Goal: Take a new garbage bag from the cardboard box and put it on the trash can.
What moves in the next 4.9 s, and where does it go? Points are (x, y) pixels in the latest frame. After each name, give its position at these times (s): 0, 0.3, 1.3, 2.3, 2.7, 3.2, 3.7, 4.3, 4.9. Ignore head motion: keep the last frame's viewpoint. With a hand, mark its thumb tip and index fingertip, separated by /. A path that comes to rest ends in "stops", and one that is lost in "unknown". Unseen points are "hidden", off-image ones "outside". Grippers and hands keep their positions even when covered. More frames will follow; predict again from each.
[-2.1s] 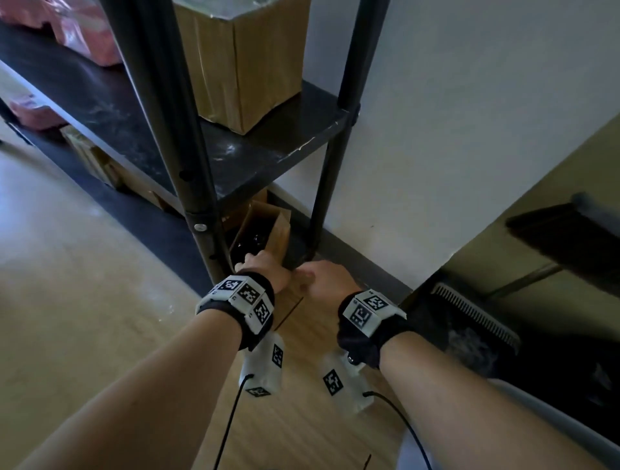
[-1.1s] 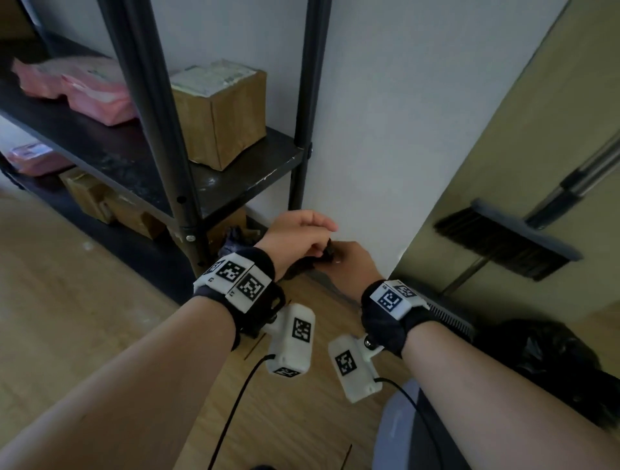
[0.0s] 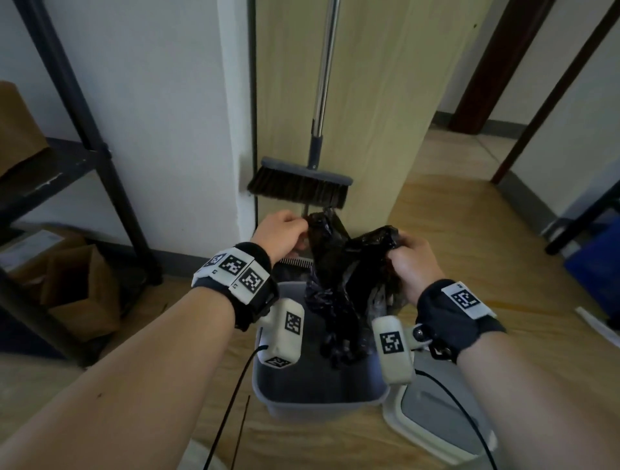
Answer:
black garbage bag: (349, 283) (360, 289) (328, 290) (337, 294) (334, 293) (339, 283) (337, 287) (324, 323) (327, 320)
left hand: (310, 221)/(314, 226) (331, 266)/(342, 230) (304, 217)/(299, 234) (315, 243)/(312, 234) (294, 232)/(297, 219) (323, 273)/(320, 264) (286, 271)/(288, 258) (258, 282)/(275, 280) (267, 287)/(262, 287)
right hand: (383, 257)/(367, 242) (385, 254)/(366, 248) (374, 253)/(372, 247) (400, 231)/(392, 232) (391, 227)/(384, 221) (403, 215)/(382, 187) (417, 259)/(409, 260) (378, 301)/(364, 293) (393, 299)/(372, 262)

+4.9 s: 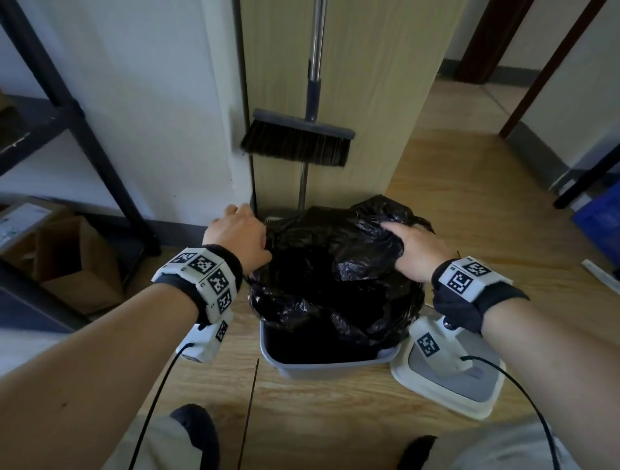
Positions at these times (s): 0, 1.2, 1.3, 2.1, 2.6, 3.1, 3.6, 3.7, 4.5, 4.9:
black garbage bag: (334, 281) (326, 280) (325, 281) (327, 285) (325, 297) (324, 297) (323, 302) (325, 303) (326, 296) (323, 283)
gray plastic trash can: (327, 349) (327, 349) (327, 349) (327, 349) (327, 349) (327, 349) (327, 349) (327, 349) (322, 360) (314, 342)
left hand: (269, 250)/(264, 250) (256, 264)/(269, 246) (259, 264)/(269, 251) (261, 270)/(269, 255) (277, 315)/(263, 313) (260, 336)/(265, 312) (270, 344)/(268, 307) (274, 352)/(272, 301) (273, 367)/(275, 276) (258, 319)/(261, 318)
right hand: (402, 256)/(379, 220) (396, 259)/(389, 249) (398, 260)/(396, 251) (398, 267)/(388, 261) (391, 315)/(398, 318) (399, 342)/(394, 332) (386, 363)/(382, 330) (384, 364)/(385, 331) (382, 353)/(407, 350) (366, 321)/(399, 337)

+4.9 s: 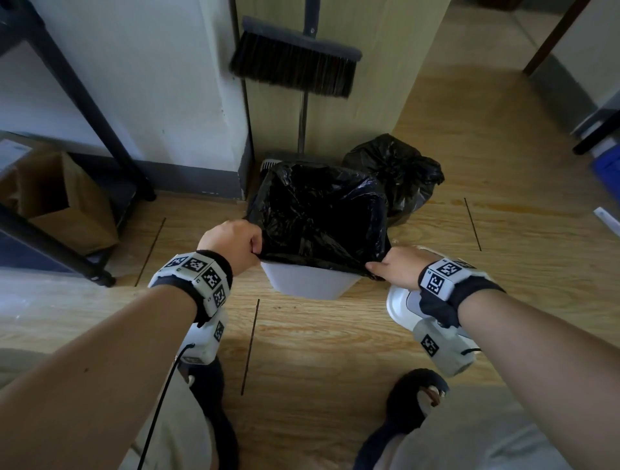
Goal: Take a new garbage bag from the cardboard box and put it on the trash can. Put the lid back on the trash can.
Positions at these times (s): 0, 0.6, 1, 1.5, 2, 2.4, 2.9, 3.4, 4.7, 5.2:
black garbage bag: (322, 219) (317, 220) (316, 222) (316, 225) (332, 235) (323, 232) (339, 233) (341, 237) (303, 230) (303, 230)
gray plastic trash can: (312, 280) (308, 280) (309, 289) (316, 277) (336, 270) (330, 259) (346, 257) (346, 259) (303, 245) (303, 245)
left hand: (255, 257)/(257, 254) (253, 260)/(252, 256) (234, 249)/(240, 250) (260, 195)/(262, 226) (265, 225)/(269, 243) (278, 202)/(274, 172) (276, 225)/(287, 185) (277, 223)/(289, 180) (397, 191)/(396, 172) (471, 247)/(468, 229)
right hand: (366, 259)/(399, 274) (387, 273)/(384, 284) (384, 270)/(387, 276) (379, 242)/(373, 240) (401, 255)/(397, 262) (363, 196)/(353, 198) (302, 233)/(305, 233) (329, 245)/(334, 247) (422, 208)/(413, 208) (511, 278)/(499, 277)

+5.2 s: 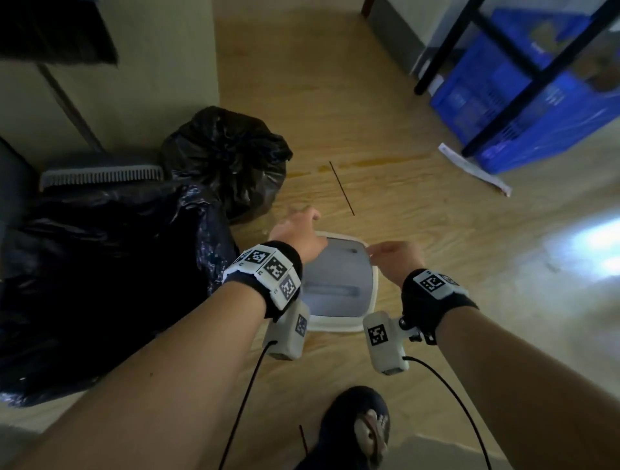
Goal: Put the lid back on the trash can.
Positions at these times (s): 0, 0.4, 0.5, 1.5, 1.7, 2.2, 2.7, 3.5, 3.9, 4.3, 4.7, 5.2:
gray and white swing lid: (331, 281) (329, 276) (328, 276) (360, 243) (352, 232) (323, 214) (111, 233) (97, 289) (95, 285) (99, 288) (95, 294) (96, 297)
left hand: (323, 236)/(319, 213) (309, 263)/(287, 239) (308, 268)/(282, 248) (331, 232)/(308, 213) (315, 223)/(284, 200) (242, 200)/(227, 184) outside outside outside/(13, 239) (3, 247)/outside outside outside
right hand: (372, 255)/(363, 255) (370, 284)/(379, 272) (370, 285)/(374, 276) (413, 260)/(412, 255) (415, 246)/(415, 244) (423, 208)/(415, 211) (242, 203)/(258, 221) (185, 247)/(205, 261) (186, 220)/(174, 191) (185, 231)/(184, 197) (181, 320)/(175, 204) (193, 323)/(180, 198)

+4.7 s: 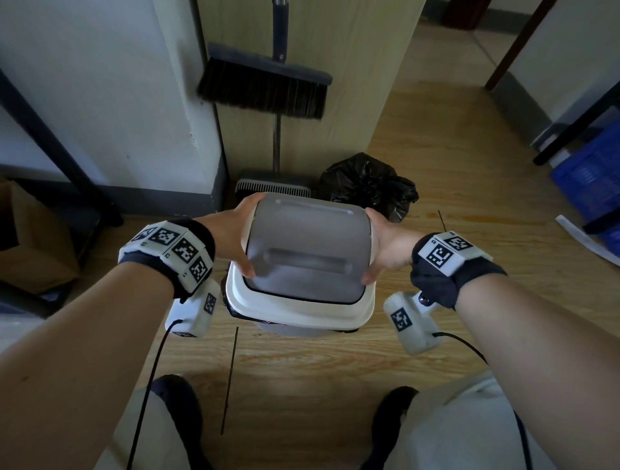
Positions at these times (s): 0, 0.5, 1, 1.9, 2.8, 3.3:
black garbage bag: (291, 327) (291, 327) (291, 327) (202, 328) hidden hidden
gray plastic trash can: (295, 330) (295, 330) (296, 329) (227, 329) (154, 273) (154, 279)
gray and white swing lid: (305, 259) (306, 260) (305, 257) (212, 249) (118, 181) (109, 187)
left hand: (254, 281)/(262, 194) (246, 285)/(262, 194) (262, 243)/(231, 195) (182, 262)/(168, 241) (72, 190)/(48, 180) (63, 195)/(41, 188)
right hand: (357, 289)/(356, 215) (361, 295)/(361, 212) (353, 285)/(374, 213) (256, 270)/(273, 235) (154, 218)/(186, 181) (151, 216)/(183, 188)

